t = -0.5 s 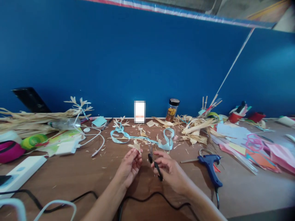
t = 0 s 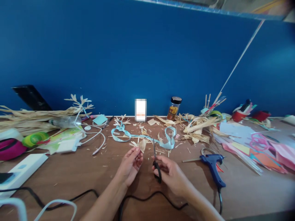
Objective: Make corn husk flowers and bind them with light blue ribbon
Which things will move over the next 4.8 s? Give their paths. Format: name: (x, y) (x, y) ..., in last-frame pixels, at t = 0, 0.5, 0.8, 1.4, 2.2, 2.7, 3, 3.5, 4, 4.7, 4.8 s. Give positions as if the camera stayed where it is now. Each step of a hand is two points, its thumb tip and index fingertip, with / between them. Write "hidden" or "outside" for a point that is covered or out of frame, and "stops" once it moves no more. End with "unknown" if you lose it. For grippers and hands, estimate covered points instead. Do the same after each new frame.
small corn husk flower: (139, 146) (139, 145) (141, 146) (141, 146) (142, 146) (141, 146) (140, 146) (140, 146) (140, 146) (146, 151) (146, 150)
black-handled scissors: (156, 162) (157, 167) (156, 169) (155, 168) (156, 169) (157, 169) (157, 169) (164, 164) (162, 162) (170, 161) (170, 161)
left hand: (139, 150)/(138, 149) (139, 150)/(138, 151) (141, 151)/(139, 151) (141, 151)/(140, 150) (141, 151)/(141, 151) (142, 151)/(141, 151) (141, 151)/(141, 151) (141, 150)/(141, 151) (141, 150)/(141, 150) (146, 155)/(146, 155) (146, 154)/(145, 155)
right hand: (155, 170)/(154, 157) (156, 179)/(152, 168) (154, 181)/(150, 170) (155, 179)/(150, 169) (154, 179)/(150, 170) (155, 179)/(151, 171) (155, 177)/(152, 169) (168, 174)/(166, 164) (170, 171)/(167, 166) (150, 154)/(149, 154) (153, 152)/(151, 152)

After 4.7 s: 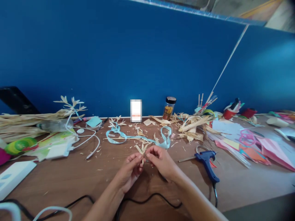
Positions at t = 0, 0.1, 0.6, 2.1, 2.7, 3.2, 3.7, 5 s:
blue hot glue gun: (206, 160) (206, 160) (206, 160) (206, 160) (208, 158) (231, 154) (179, 162) (169, 160)
right hand: (146, 155)/(145, 155) (149, 153)/(147, 153) (145, 159)/(144, 158) (150, 168)/(148, 160) (206, 168)/(210, 164) (230, 166)/(230, 158) (185, 174)/(179, 169) (173, 171)/(168, 168)

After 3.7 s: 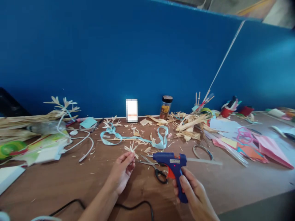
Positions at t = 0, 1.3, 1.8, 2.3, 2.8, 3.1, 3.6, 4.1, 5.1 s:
blue hot glue gun: (174, 164) (163, 162) (163, 162) (162, 163) (164, 161) (163, 163) (164, 163) (162, 162) (162, 161)
right hand: (180, 177)/(175, 171) (168, 174)/(163, 170) (168, 175)/(163, 173) (167, 174)/(162, 172) (169, 174)/(164, 171) (167, 174)/(162, 171) (168, 175)/(163, 172) (167, 175)/(162, 172) (166, 173)/(161, 169)

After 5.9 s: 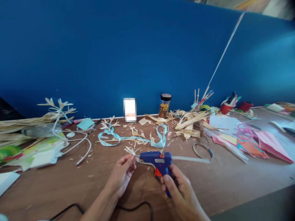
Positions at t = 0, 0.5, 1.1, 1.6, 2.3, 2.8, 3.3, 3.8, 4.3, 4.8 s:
blue hot glue gun: (160, 161) (160, 163) (210, 156) (207, 157) stops
right hand: (165, 174)/(160, 171) (166, 176)/(161, 171) (212, 165)/(214, 155) (168, 174)/(167, 161) (133, 160)/(134, 156) (135, 159)/(134, 156) (135, 159)/(134, 157) (137, 159)/(134, 160) (136, 159)/(135, 157) (139, 159)/(136, 160)

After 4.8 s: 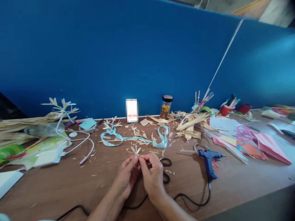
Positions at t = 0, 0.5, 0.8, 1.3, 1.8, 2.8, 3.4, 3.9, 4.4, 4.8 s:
blue hot glue gun: (208, 158) (208, 158) (208, 158) (208, 158) (208, 158) (208, 158) (208, 158) (208, 158) (210, 157) (221, 152)
right hand: (143, 158)/(139, 160) (140, 160)/(138, 155) (140, 161)/(136, 156) (140, 159)/(140, 157) (142, 160)/(139, 160) (139, 162)/(138, 162) (139, 162)/(139, 162) (161, 184)/(158, 174) (209, 168)/(214, 167) (220, 168)/(223, 157)

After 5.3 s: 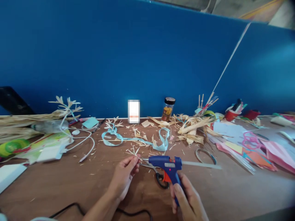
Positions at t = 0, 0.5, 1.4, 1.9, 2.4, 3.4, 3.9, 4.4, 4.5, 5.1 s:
blue hot glue gun: (170, 166) (166, 164) (169, 165) (168, 165) (173, 165) (184, 164) (209, 163) stops

